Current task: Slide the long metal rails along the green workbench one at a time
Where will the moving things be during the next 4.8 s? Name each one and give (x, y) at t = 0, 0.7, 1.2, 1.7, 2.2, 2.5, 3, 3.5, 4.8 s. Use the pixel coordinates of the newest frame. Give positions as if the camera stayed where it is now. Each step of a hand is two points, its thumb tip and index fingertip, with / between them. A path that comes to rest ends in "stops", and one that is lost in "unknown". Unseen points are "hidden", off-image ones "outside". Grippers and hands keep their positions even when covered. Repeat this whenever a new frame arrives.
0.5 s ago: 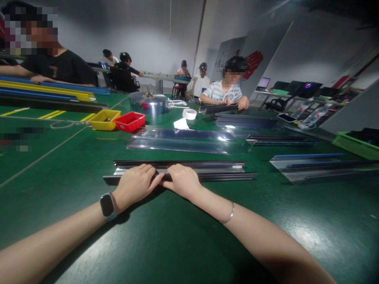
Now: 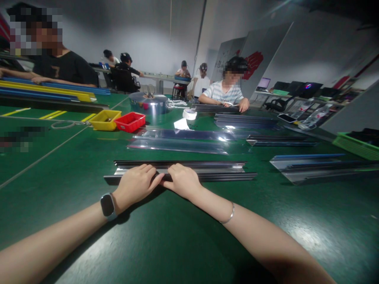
long black and silver metal rail: (179, 170) (179, 170) (180, 171) (179, 171) (180, 171) (180, 171) (175, 171) (175, 171) (172, 171)

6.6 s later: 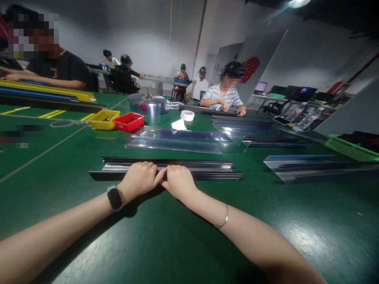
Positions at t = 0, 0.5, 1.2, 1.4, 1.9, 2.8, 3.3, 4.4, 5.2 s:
long black and silver metal rail: (169, 170) (166, 166) stops
right hand: (162, 176)/(169, 174) (159, 175)/(168, 173) (159, 176)/(167, 173) (159, 176)/(165, 173) stops

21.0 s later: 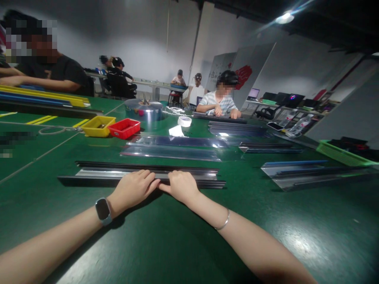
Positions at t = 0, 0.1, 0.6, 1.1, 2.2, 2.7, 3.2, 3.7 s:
left hand: (157, 183)/(151, 183) (157, 183)/(151, 183) (157, 182)/(152, 183) (157, 183)/(151, 184) (159, 181)/(154, 182) (163, 178)/(155, 182) (162, 175)/(158, 178) (162, 174)/(159, 176)
right hand: (159, 185)/(172, 181) (159, 185)/(172, 180) (159, 184)/(170, 180) (160, 184)/(168, 180) (157, 184)/(162, 181) (161, 182)/(167, 180) stops

